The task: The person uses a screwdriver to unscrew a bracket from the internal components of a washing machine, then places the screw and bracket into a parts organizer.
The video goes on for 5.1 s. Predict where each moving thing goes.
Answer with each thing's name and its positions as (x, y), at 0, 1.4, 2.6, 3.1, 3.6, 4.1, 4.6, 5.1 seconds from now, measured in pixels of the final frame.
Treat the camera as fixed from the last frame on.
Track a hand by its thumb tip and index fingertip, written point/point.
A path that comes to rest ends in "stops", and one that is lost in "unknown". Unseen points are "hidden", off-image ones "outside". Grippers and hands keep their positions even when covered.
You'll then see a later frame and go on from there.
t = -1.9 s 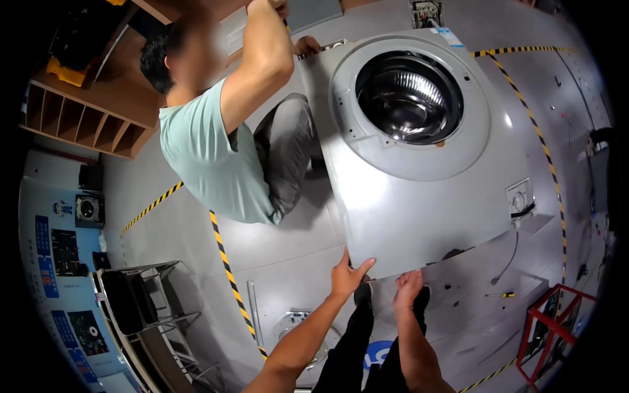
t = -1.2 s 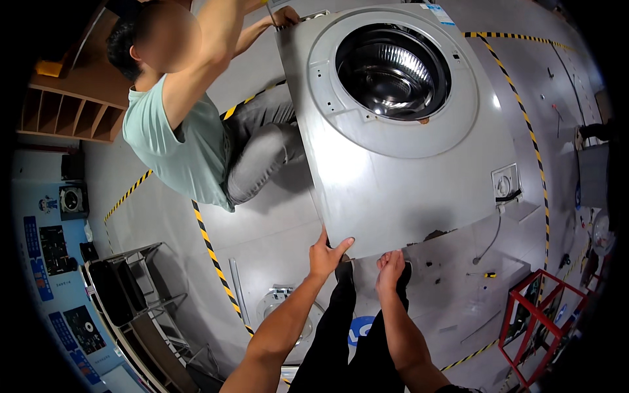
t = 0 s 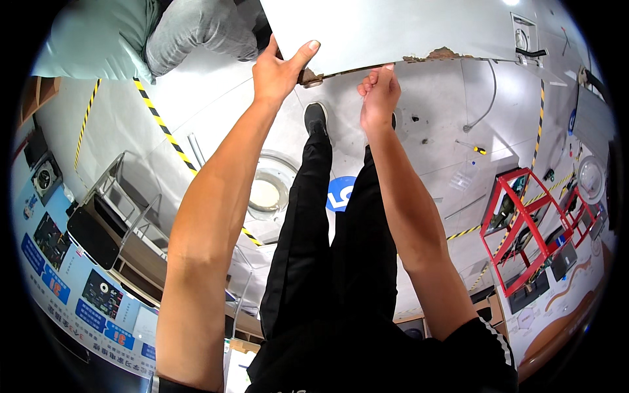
left hand: (318, 46)/(293, 42) (315, 48)/(288, 41) (312, 49)/(277, 42) (311, 48)/(278, 41) (307, 48)/(278, 44) (315, 48)/(282, 37) (320, 48)/(286, 38) (325, 48)/(287, 37)
right hand: (390, 64)/(374, 75) (383, 75)/(374, 76) (359, 126)/(355, 138) (355, 137)/(351, 142) (355, 134)/(353, 130) (330, 111)/(330, 106) (316, 90)/(320, 85) (317, 86)/(319, 87)

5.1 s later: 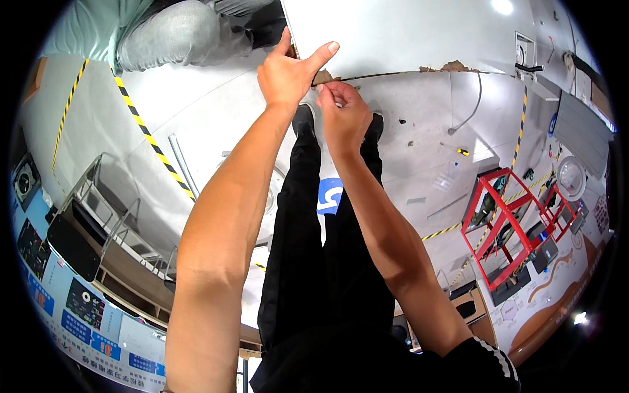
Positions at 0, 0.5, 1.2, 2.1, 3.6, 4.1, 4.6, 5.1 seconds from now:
white washing machine front panel: (408, 34) (405, 36) (400, 39) (390, 25) outside outside outside outside
left hand: (339, 50)/(293, 35) (338, 50)/(287, 36) (336, 50)/(293, 35) (320, 48)/(286, 39) (323, 52)/(286, 41) (322, 53)/(284, 38) (327, 54)/(284, 37) (328, 52)/(283, 37)
right hand: (324, 89)/(325, 90) (323, 88)/(325, 88) (320, 88)/(323, 88) (360, 153)/(364, 165) (432, 1)/outside outside outside/(404, 2) (400, 19)/(408, 15)

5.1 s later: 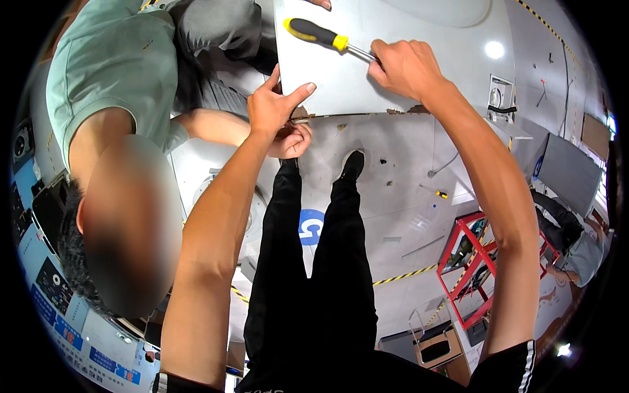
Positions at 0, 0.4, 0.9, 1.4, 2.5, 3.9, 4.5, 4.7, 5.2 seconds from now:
large yellow and black screwdriver: (344, 44) (445, 112) (475, 181) (446, 187) (428, 216) (434, 237) (417, 126) (419, 118) (424, 122)
white washing machine front panel: (393, 34) (394, 56) (389, 61) (390, 59) (390, 53) (390, 53) (409, 38) (410, 36) (405, 46)
left hand: (313, 90)/(279, 70) (310, 87)/(280, 71) (304, 84)/(282, 73) (304, 79)/(274, 65) (399, 234)/(405, 225) (295, 157)/(301, 154) (321, 106)/(298, 97) (319, 109)/(298, 103) (290, 110)/(272, 127)
right hand: (379, 64)/(387, 61) (418, 130)/(420, 156) (442, 178)/(418, 194) (420, 200)/(403, 214) (408, 227)/(398, 214) (431, 240)/(422, 226) (426, 99)/(416, 116) (419, 98)/(414, 116) (409, 108)/(403, 124)

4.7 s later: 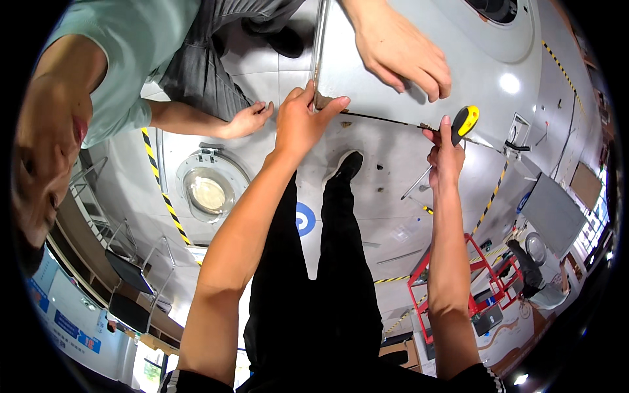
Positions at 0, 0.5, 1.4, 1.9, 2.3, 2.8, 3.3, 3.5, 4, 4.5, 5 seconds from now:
large yellow and black screwdriver: (450, 140) (436, 141) (524, 163) (519, 157) (521, 156) (521, 151) (519, 161) (520, 163) (519, 162) (515, 154) (502, 159)
white washing machine front panel: (447, 54) (438, 62) (412, 82) (412, 90) (408, 86) (401, 66) (404, 83) (405, 92) (395, 84) (391, 72) (424, 50)
small square filter cover flap: (523, 163) (523, 163) (520, 142) stops
left hand: (346, 104)/(322, 92) (312, 97)/(287, 111) (313, 99)/(286, 114) (319, 96)/(291, 113) (317, 87)/(286, 104) (312, 87)/(282, 99) (319, 106)/(288, 87) (317, 109)/(297, 92) (314, 107)/(292, 87) (301, 103)/(281, 84) (290, 94)/(274, 77)
right hand: (447, 118)/(436, 133) (434, 125)/(422, 138) (521, 149)/(515, 148) (520, 144)/(514, 147) (522, 141)/(515, 146) (521, 138)/(514, 142) (525, 144)/(520, 144) (525, 146)/(521, 147) (525, 147)/(521, 147) (525, 151)/(519, 149) (524, 154)/(516, 155)

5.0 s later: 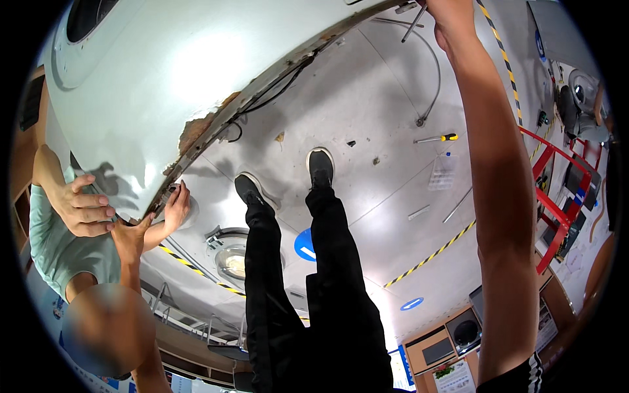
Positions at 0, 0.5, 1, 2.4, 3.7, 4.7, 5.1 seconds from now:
large yellow and black screwdriver: (419, 17) (425, 17) outside (430, 24) (463, 8) (462, 5) (458, 6)
white washing machine front panel: (172, 64) (173, 63) (181, 47) (171, 32) (139, 91) (147, 116) (186, 92)
left hand: (151, 211)/(139, 207) (148, 218)/(135, 212) (150, 217)/(137, 215) (144, 224)/(135, 213) (175, 210)/(166, 200) (165, 205)/(167, 198) (157, 211)/(164, 210)
right hand: outside outside outside (407, 12)/(404, 2) outside outside outside

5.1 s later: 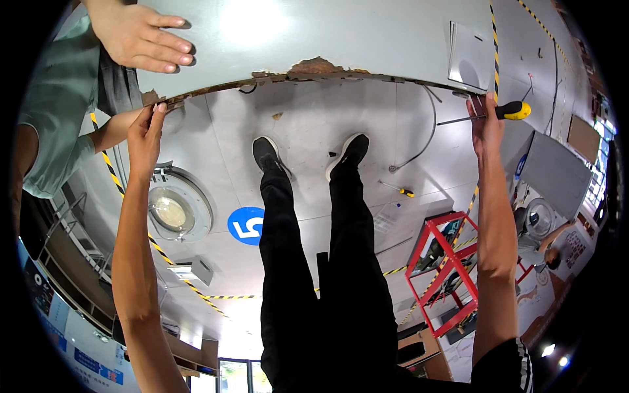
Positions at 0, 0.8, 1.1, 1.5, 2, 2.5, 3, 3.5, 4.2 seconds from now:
large yellow and black screwdriver: (490, 114) (489, 115) (485, 114) (480, 112) (475, 151) (404, 240) (401, 249) (410, 244) (400, 251)
white washing machine front panel: (310, 29) (326, 27) (324, 22) (368, 4) outside stops
left hand: (163, 104)/(169, 109) (159, 106)/(158, 118) (157, 109)/(153, 122) (267, 147)/(262, 151) (281, 243)/(280, 237) (280, 280)/(287, 270) (279, 302)/(283, 291) (305, 303)/(310, 290) (305, 303)/(311, 289)
right hand: (490, 96)/(484, 93) (486, 94)/(480, 92) (487, 94)/(477, 90) (482, 95)/(472, 86) (471, 139)/(462, 130) (396, 238)/(396, 234) (392, 249)/(391, 245) (402, 244)/(399, 240) (392, 252)/(390, 249)

